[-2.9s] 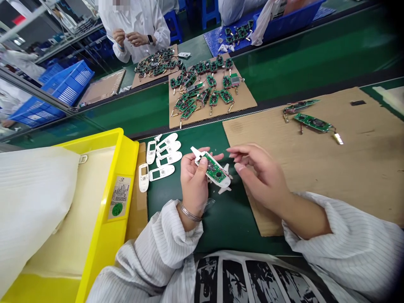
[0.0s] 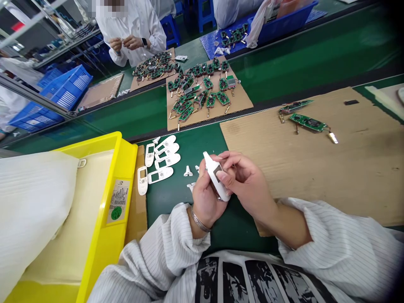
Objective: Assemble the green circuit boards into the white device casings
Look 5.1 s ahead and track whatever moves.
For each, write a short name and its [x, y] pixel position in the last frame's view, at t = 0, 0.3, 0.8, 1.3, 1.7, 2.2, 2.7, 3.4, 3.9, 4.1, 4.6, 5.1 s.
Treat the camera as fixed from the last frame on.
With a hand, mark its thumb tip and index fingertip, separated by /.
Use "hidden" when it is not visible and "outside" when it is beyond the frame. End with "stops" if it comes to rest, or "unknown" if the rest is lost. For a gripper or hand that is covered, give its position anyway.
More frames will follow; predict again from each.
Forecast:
white device casing with fitted circuit board: [217, 178] [219, 180] [222, 183] [174, 134] [140, 99] [124, 113] stops
green circuit board with display: hidden hidden hidden hidden hidden [184, 113] [184, 112] [229, 164] [219, 171] [224, 175] [227, 179] [226, 182]
left hand: [213, 164]/[217, 161] [222, 170]/[223, 164] [226, 175]/[232, 172] [177, 136]/[185, 134] [154, 108]/[150, 110] [172, 107]/[170, 102] [189, 118]/[187, 118] [207, 163]/[220, 160] [221, 175]/[224, 159] [224, 180]/[234, 163] [229, 186]/[237, 169] [224, 179]/[227, 168]
right hand: [218, 172]/[225, 170] [221, 170]/[225, 164] [218, 179]/[227, 164] [234, 155]/[231, 147] [227, 158]/[228, 150] [228, 176]/[215, 173] [229, 169]/[220, 169] [233, 158]/[230, 155] [233, 167]/[231, 162] [233, 172]/[233, 168] [230, 172]/[237, 175] [232, 172]/[224, 170]

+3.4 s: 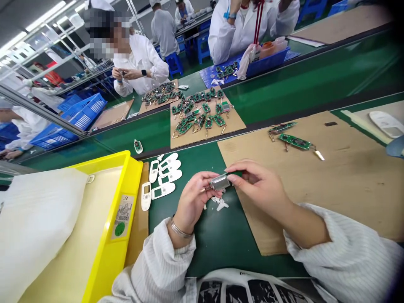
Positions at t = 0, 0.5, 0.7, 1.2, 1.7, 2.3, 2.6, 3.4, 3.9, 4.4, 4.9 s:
green circuit board with display: [224, 180] [215, 186] [219, 190] [222, 193] [222, 196] [217, 193] [217, 192] [221, 193] [219, 195] [222, 197] [223, 196]
left hand: [204, 179]/[216, 176] [217, 190]/[219, 176] [220, 195]/[227, 180] [224, 201]/[230, 184] [220, 194]/[223, 184] [218, 188]/[219, 183] [216, 183]/[212, 182] [219, 184]/[210, 186] [222, 186]/[210, 186] [228, 193]/[216, 192] [228, 197]/[217, 189]
right hand: [228, 175]/[226, 172] [227, 183]/[226, 178] [227, 187]/[226, 183] [225, 187]/[231, 190] [227, 187]/[220, 185] [225, 197]/[226, 190] [226, 196]/[221, 193] [232, 188]/[231, 194] [225, 193]/[227, 197] [230, 190]/[233, 201] [226, 194]/[229, 195]

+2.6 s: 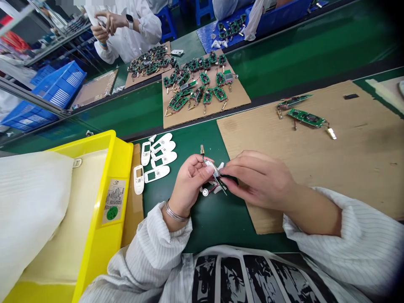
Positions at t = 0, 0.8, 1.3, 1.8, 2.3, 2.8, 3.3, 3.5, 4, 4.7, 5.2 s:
green circuit board with display: [216, 175] [221, 176] [218, 179] [222, 181] [222, 179] [221, 180] [222, 174] [220, 172] [221, 172] [222, 171] [213, 163]
left hand: [215, 166]/[210, 164] [219, 166]/[208, 168] [221, 169]/[207, 169] [228, 177]/[214, 175] [228, 181]/[215, 172] [237, 191]/[213, 175] [224, 177]/[216, 162] [224, 178]/[216, 157] [232, 185]/[213, 163] [224, 171]/[222, 158] [218, 161]/[210, 155]
right hand: [226, 180]/[221, 176] [233, 171]/[232, 178] [225, 176]/[226, 180] [231, 173]/[234, 185] [226, 178]/[229, 179] [226, 175]/[228, 181] [235, 159]/[235, 174] [234, 157]/[232, 170] [223, 166]/[229, 164] [226, 159]/[232, 158] [234, 168]/[229, 176]

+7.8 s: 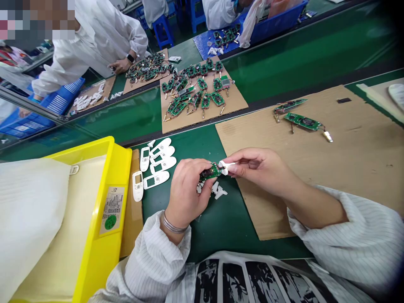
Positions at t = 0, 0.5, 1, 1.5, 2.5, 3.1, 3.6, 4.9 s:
white casing shell with window: [163, 164] [163, 164] [163, 164] [163, 164] hidden [206, 164] [209, 177] [211, 167]
small white plastic tip piece: [225, 167] [224, 168] [222, 170] [225, 169] [235, 162] [233, 171] [238, 162] [231, 168]
white casing shell with window: [163, 154] [163, 154] [163, 154] [163, 154] [171, 164] [168, 156] stops
left hand: [215, 178]/[214, 168] [215, 177]/[216, 168] [216, 180]/[219, 172] [218, 180]/[216, 169] [164, 167]/[164, 164] [200, 171]/[203, 162] [207, 172]/[212, 165] [208, 173]/[208, 165]
right hand: [225, 169]/[222, 164] [227, 169]/[224, 167] [228, 169]/[223, 173] [224, 174]/[212, 168] [229, 166]/[221, 159] [229, 174]/[217, 165] [230, 167]/[220, 157] [226, 173]/[215, 164]

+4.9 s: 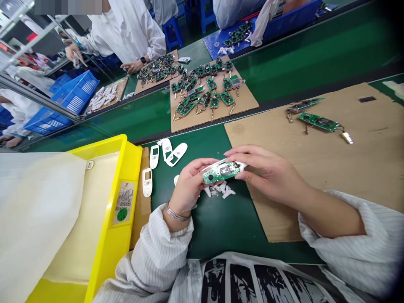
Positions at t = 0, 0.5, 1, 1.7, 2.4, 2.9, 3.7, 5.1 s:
green circuit board with display: [221, 172] [220, 174] [219, 171] [221, 178] [220, 191] [209, 176] [215, 175] [200, 169]
white casing shell with window: [220, 166] [218, 168] [216, 170] [223, 174] [224, 187] [210, 176] [216, 176] [200, 170]
small white plastic tip piece: [241, 167] [237, 169] [237, 167] [242, 173] [241, 192] [198, 156] [198, 161] [179, 160]
left hand: [217, 171]/[217, 164] [214, 166]/[219, 164] [222, 174]/[219, 163] [226, 183]/[233, 170] [240, 205]/[240, 180] [199, 157]/[206, 159] [202, 163]/[205, 162] [185, 163]/[183, 163]
right hand: [235, 172]/[224, 162] [234, 171]/[222, 164] [234, 172]/[221, 161] [230, 181]/[233, 173] [231, 193]/[233, 190] [223, 183]/[225, 180] [216, 184]/[215, 185] [205, 214]/[212, 205]

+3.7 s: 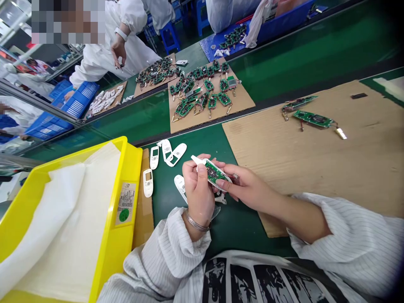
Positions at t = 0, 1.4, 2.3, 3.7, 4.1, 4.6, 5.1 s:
green circuit board with display: [214, 173] [199, 168] [209, 170] [221, 178] [221, 180] [222, 183] [150, 122]
white casing shell with window: [214, 173] [199, 168] [209, 176] [221, 182] [221, 184] [220, 185] [150, 122]
small white plastic tip piece: [197, 160] [179, 160] [201, 154] [213, 160] [214, 161] [220, 164] hidden
left hand: [201, 162]/[203, 162] [184, 162]/[182, 162] [202, 160]/[209, 157] [218, 165]/[225, 166] [224, 174]/[225, 169] [224, 168]/[230, 175] [153, 116]/[152, 119]
right hand: [215, 182]/[214, 183] [205, 211]/[211, 202] [226, 173]/[231, 175] [220, 178]/[229, 177] [222, 174]/[231, 167] [222, 183]/[233, 167] [232, 157]/[235, 155]

